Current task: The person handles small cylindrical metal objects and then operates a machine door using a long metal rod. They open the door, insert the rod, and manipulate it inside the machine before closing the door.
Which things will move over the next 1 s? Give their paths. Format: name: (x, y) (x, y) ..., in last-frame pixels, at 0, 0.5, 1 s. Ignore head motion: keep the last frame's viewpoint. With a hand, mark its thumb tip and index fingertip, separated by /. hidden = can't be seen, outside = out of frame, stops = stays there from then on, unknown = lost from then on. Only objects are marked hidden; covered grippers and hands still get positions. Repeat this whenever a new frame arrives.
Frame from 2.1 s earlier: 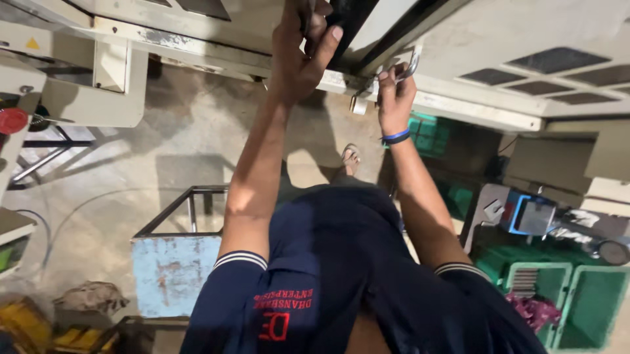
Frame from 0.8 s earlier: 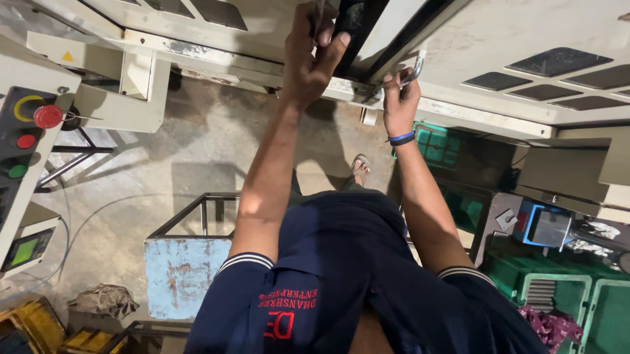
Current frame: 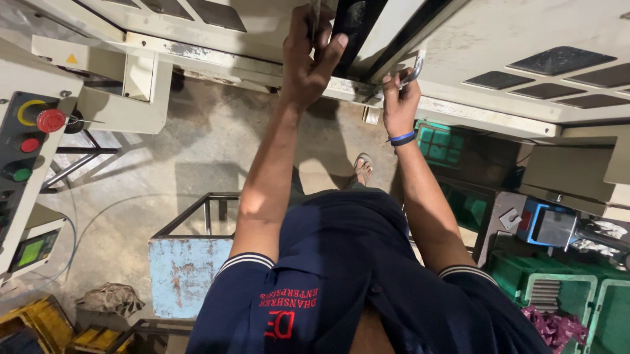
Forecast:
left cream sliding machine door: (210, 20) (207, 20) (180, 21)
right cream sliding machine door: (527, 49) (528, 49) (549, 55)
left hand: (344, 36)/(329, 18) (340, 33)/(326, 17) (295, 20)/(280, 22)
right hand: (388, 77)/(395, 87) (384, 78)/(395, 87) (404, 82)/(416, 90)

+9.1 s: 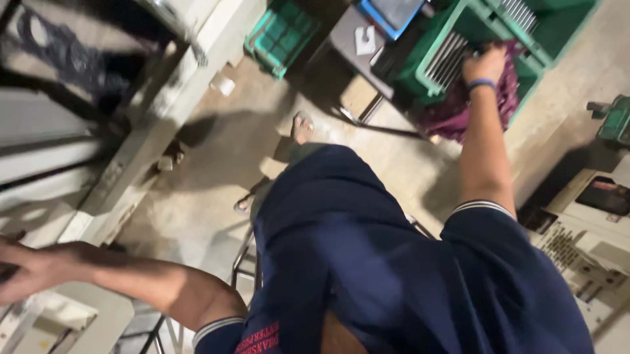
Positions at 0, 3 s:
right hand: (467, 39)/(483, 31) (242, 19)/outside

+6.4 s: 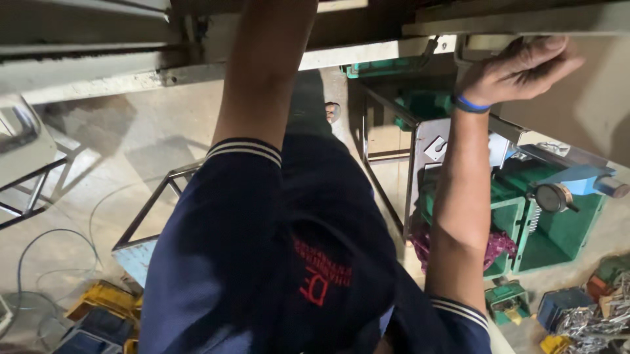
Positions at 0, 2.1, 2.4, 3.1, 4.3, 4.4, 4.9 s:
small cylindrical metal rod: hidden (164, 174) (154, 171) (134, 154) (319, 188) (323, 189) (364, 198)
small cylindrical metal rod: hidden hidden hidden hidden (326, 195) (329, 195) (366, 209)

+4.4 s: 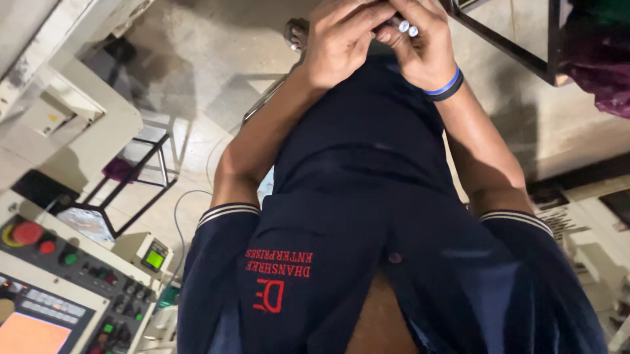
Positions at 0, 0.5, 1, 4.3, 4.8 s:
small cylindrical metal rod: (400, 24) (473, 9) (486, 52) (334, 12) (260, 3)
small cylindrical metal rod: (412, 30) (479, 25) (487, 66) hidden hidden
left hand: (369, 19)/(388, 4) outside (452, 43)/(483, 31) (348, 4)/outside outside
right hand: (374, 31)/outside (451, 7)/outside (496, 47)/(506, 30) outside outside

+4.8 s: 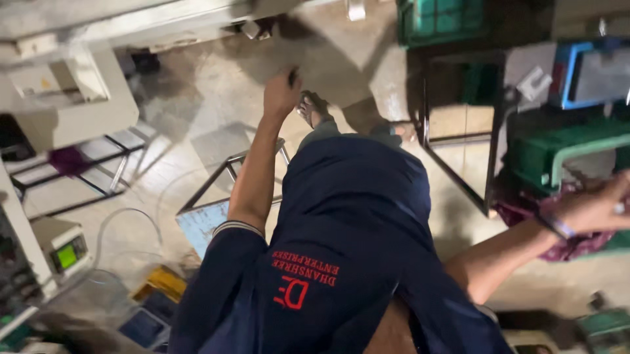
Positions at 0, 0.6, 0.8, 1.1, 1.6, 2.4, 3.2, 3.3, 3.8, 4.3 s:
small cylindrical metal rod: hidden (320, 41) outside outside outside outside outside outside outside outside
left hand: (302, 72)/(298, 60) outside outside outside outside outside outside outside outside outside
right hand: (619, 172)/(610, 182) (321, 30)/outside outside outside outside outside outside outside outside outside

